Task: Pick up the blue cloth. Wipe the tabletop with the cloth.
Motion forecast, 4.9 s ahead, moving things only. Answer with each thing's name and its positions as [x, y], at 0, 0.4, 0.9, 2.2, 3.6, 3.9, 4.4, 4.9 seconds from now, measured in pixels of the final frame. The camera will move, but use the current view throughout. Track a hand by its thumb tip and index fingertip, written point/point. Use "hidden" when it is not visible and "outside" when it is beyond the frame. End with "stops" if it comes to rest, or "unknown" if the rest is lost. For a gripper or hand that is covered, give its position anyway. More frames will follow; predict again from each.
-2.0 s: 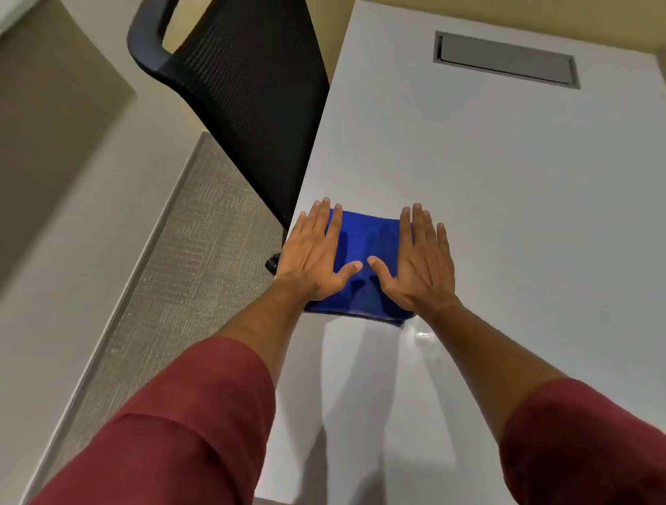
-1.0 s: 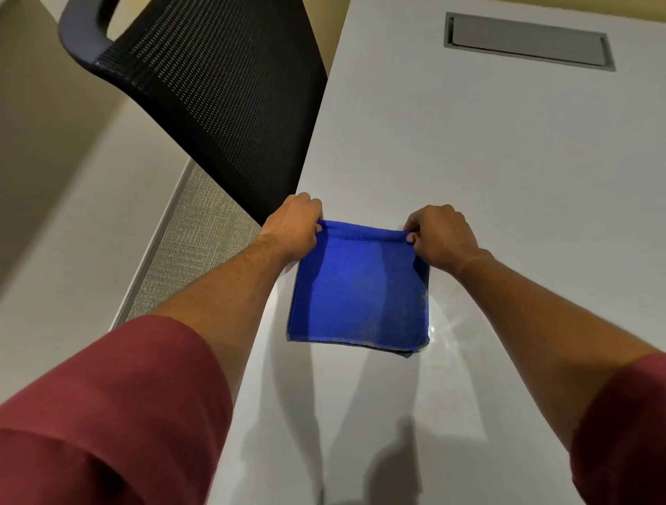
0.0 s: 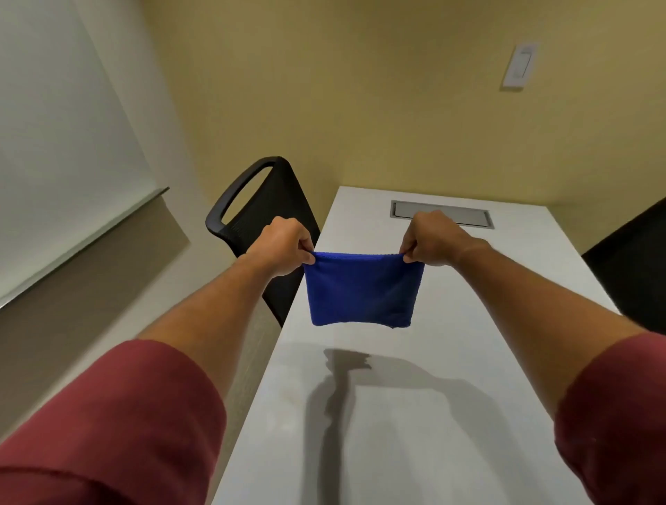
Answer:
blue folded cloth: [363, 288] [394, 322] [499, 467] outside outside outside outside outside
left hand: [312, 257]/[311, 254] [325, 271]/[326, 269] [392, 359]/[389, 346] outside [627, 457]/[609, 447] [601, 469]/[575, 433] [601, 478]/[572, 438] [604, 480]/[577, 439]
right hand: [410, 258]/[403, 254] [459, 277]/[449, 271] [616, 385]/[598, 376] outside outside outside/[664, 461] [633, 501]/[631, 457] outside

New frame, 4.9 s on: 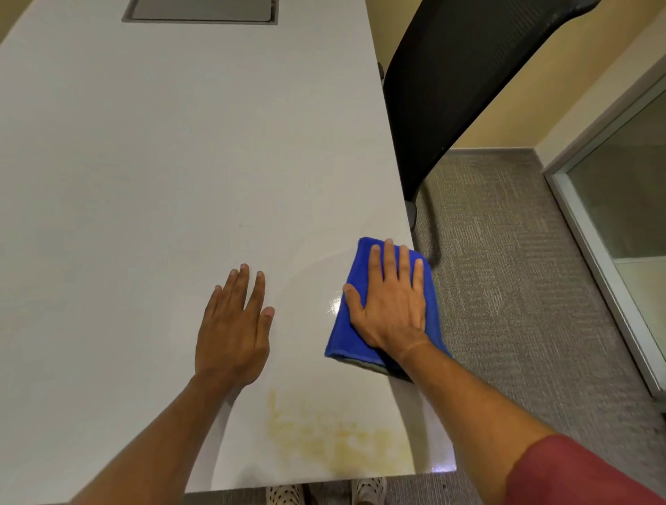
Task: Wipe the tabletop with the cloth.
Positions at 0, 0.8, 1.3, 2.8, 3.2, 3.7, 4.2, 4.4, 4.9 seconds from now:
blue folded cloth: [387, 307] [361, 361] [335, 365] [397, 394] [407, 413] [390, 300] [331, 356] [337, 358] [344, 363]
left hand: [265, 309]/[254, 272] [254, 329]/[245, 292] [229, 384]/[215, 343] [236, 387]/[219, 345] [235, 373]/[220, 329] [236, 359]/[222, 317] stops
right hand: [354, 284]/[384, 248] [290, 357]/[303, 306] [261, 363]/[276, 311] [346, 373]/[379, 329] [366, 385]/[394, 335] [359, 275]/[387, 242] [254, 360]/[273, 306] [270, 350]/[290, 298] [269, 361]/[292, 306]

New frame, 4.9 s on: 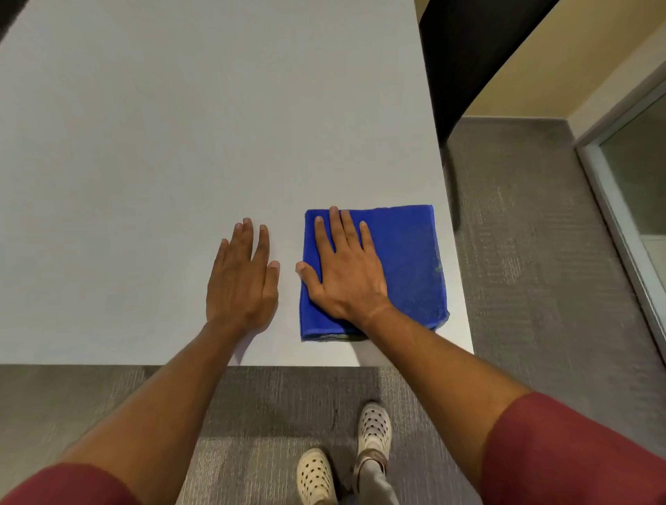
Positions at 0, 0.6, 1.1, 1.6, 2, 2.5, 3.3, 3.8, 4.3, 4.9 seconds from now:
blue folded cloth: [373, 271] [359, 316] [346, 320] [388, 317] [442, 317] [427, 327] [437, 323] [424, 251] [427, 268] [426, 248]
left hand: [270, 261]/[257, 226] [261, 321]/[248, 279] [262, 323]/[249, 281] [269, 322]/[249, 278] [270, 321]/[250, 277] [271, 322]/[251, 278] [306, 280]/[286, 235] [307, 272]/[290, 230] [315, 245]/[294, 206] [330, 231]/[312, 194]
right hand: [303, 262]/[325, 218] [278, 357]/[297, 290] [282, 369]/[282, 310] [340, 367]/[338, 313] [407, 367]/[411, 311] [356, 370]/[366, 307] [417, 317]/[450, 279] [410, 236]/[442, 208] [416, 244]/[450, 220] [418, 225]/[453, 210]

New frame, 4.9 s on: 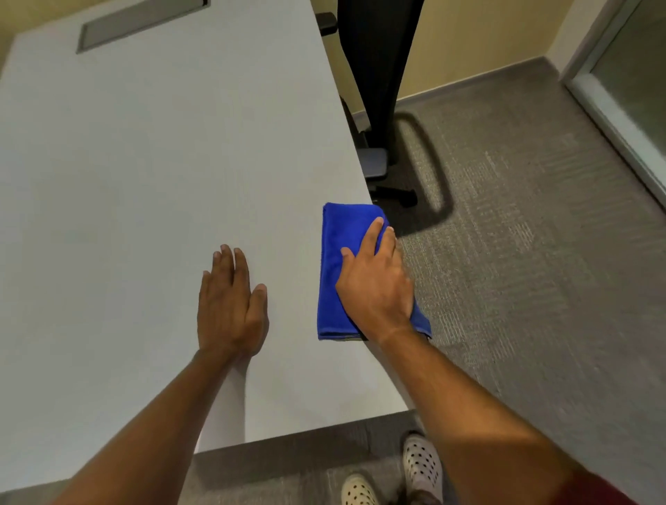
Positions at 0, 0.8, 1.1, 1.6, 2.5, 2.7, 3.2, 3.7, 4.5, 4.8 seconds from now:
blue folded cloth: [364, 273] [358, 251] [359, 259] [354, 238] [353, 241] [350, 221] [360, 263] [378, 329] [378, 331] [385, 362]
left hand: [256, 285]/[233, 251] [257, 285]/[234, 251] [255, 285]/[233, 251] [257, 286]/[234, 250] [257, 287]/[234, 250] [257, 285]/[235, 250] [258, 285]/[235, 250] [257, 286]/[234, 252] [247, 334]/[219, 292] [242, 350]/[214, 309]
right hand: [347, 252]/[384, 224] [343, 224]/[381, 203] [345, 238]/[382, 216] [345, 224]/[380, 203] [333, 217]/[369, 192] [331, 198]/[367, 174] [340, 244]/[376, 216] [356, 301]/[394, 272] [358, 308]/[390, 272] [358, 345]/[397, 304]

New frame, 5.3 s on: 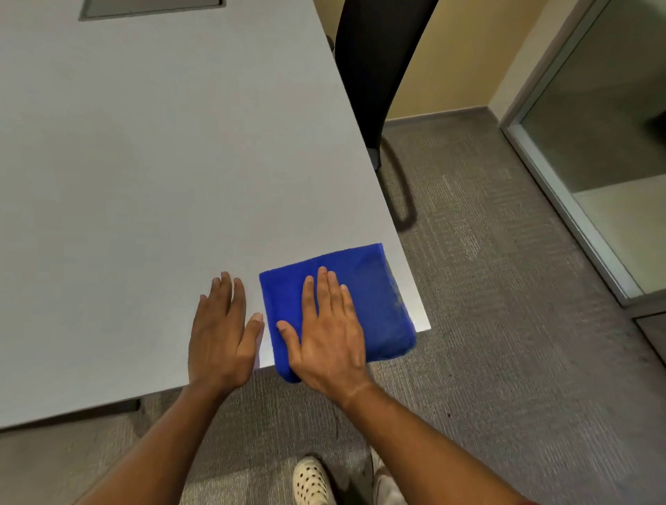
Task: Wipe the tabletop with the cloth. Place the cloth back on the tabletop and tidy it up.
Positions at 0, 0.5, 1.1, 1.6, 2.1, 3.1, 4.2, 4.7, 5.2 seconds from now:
blue folded cloth: [337, 310] [375, 309] [318, 317] [317, 291] [308, 299] [313, 297] [210, 115] outside hidden
left hand: [254, 314]/[234, 281] [256, 319]/[231, 282] [254, 317]/[226, 279] [256, 319]/[223, 279] [247, 269]/[235, 246] [240, 254]/[241, 261] outside unknown
right hand: [284, 319]/[315, 278] [324, 313]/[358, 279] [266, 320]/[301, 277] [259, 289]/[296, 248] [333, 242]/[326, 227] [346, 227]/[338, 227] outside outside unknown

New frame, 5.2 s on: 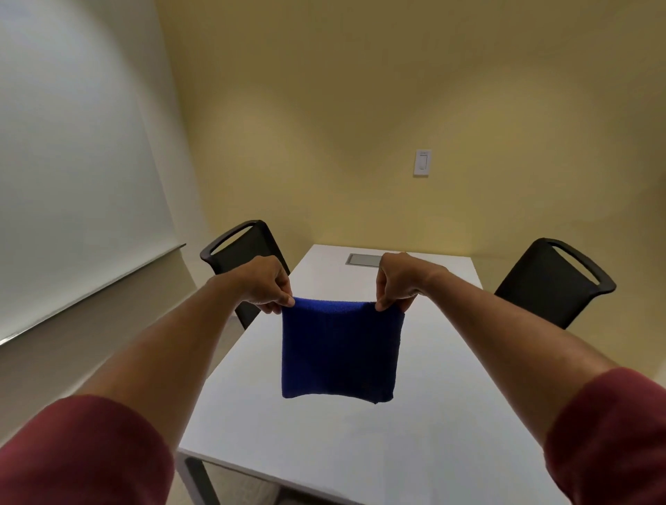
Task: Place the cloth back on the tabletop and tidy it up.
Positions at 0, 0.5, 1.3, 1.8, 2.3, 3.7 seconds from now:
blue folded cloth: [341, 348] [289, 328] [287, 295] [275, 295] [274, 324] [284, 336]
left hand: [291, 301]/[288, 304] [248, 289]/[246, 291] [258, 277]/[257, 277] [255, 284]/[254, 284] [257, 304]/[255, 305] [265, 346]/[267, 335]
right hand: [380, 309]/[382, 302] [330, 294]/[328, 291] [315, 277]/[313, 275] [304, 286]/[301, 285] [305, 306]/[303, 306] [279, 350]/[292, 339]

